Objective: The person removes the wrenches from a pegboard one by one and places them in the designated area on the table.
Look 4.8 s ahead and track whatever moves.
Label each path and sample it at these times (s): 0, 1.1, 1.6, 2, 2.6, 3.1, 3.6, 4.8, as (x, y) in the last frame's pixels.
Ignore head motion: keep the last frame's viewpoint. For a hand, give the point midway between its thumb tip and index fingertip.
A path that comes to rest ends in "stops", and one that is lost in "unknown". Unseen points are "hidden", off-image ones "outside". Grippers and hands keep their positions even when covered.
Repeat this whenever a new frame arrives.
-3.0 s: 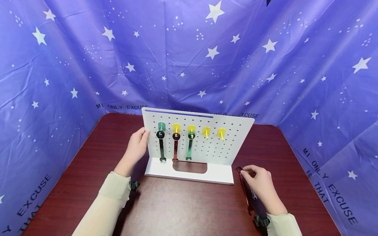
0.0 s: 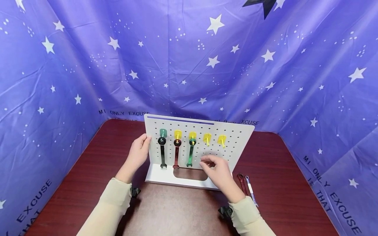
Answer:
green wrench: (191, 153) (191, 153) (190, 153) (189, 155) (190, 159) (190, 163) (190, 167) (193, 168)
right hand: (203, 162) (194, 155) (192, 155) (192, 155) (193, 159) (194, 161) (193, 163) (197, 165)

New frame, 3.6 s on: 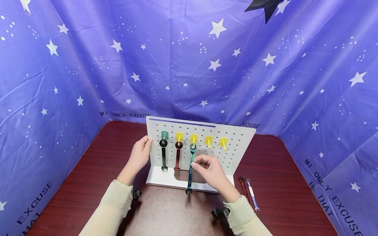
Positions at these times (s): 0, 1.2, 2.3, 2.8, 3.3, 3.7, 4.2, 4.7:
green wrench: (191, 168) (194, 170) (206, 175) (208, 177) (213, 178) (215, 177) (219, 180) (225, 181)
right hand: (195, 165) (198, 167) (210, 173) (212, 174) (216, 176) (219, 175) (223, 177) (229, 178)

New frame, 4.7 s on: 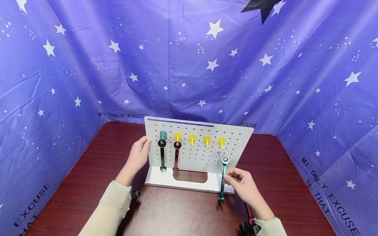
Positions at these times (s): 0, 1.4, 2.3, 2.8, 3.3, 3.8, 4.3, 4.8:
green wrench: (223, 180) (239, 185) (246, 188) (251, 189) (256, 192) (259, 195) (260, 197) (259, 199)
right hand: (227, 177) (243, 179) (249, 183) (255, 184) (259, 187) (261, 191) (262, 193) (263, 195)

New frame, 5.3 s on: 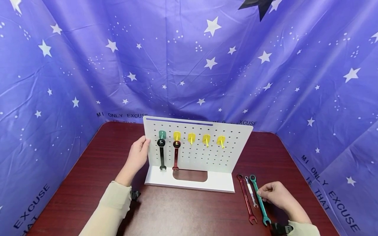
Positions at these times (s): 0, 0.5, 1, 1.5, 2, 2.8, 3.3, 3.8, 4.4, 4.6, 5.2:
right hand: (262, 195) (263, 195) (264, 194) (264, 187) (255, 179) (235, 175) (223, 172) (215, 171) (206, 171) (202, 170) (195, 167)

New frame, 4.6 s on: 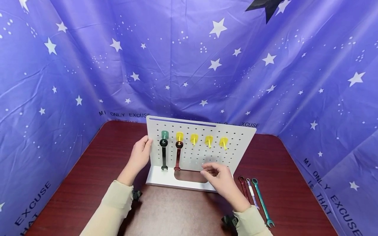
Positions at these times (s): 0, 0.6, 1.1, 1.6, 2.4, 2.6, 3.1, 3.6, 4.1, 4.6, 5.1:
dark red wrench: (178, 156) (178, 156) (178, 156) (178, 156) (178, 156) (178, 156) (178, 156) (179, 161) (179, 167) (179, 169) (179, 170)
right hand: (204, 171) (198, 168) (191, 165) (187, 162) (182, 158) (181, 157) (180, 157) (181, 161) (180, 164) stops

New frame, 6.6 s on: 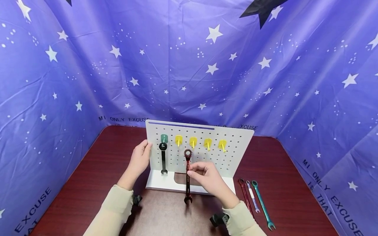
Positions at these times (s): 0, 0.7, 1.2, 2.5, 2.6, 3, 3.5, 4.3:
dark red wrench: (188, 176) (192, 179) (196, 179) (207, 182) (207, 182) (209, 183) (213, 184) (218, 184)
right hand: (190, 173) (194, 175) (198, 175) (209, 179) (210, 179) (212, 179) (215, 179) (221, 180)

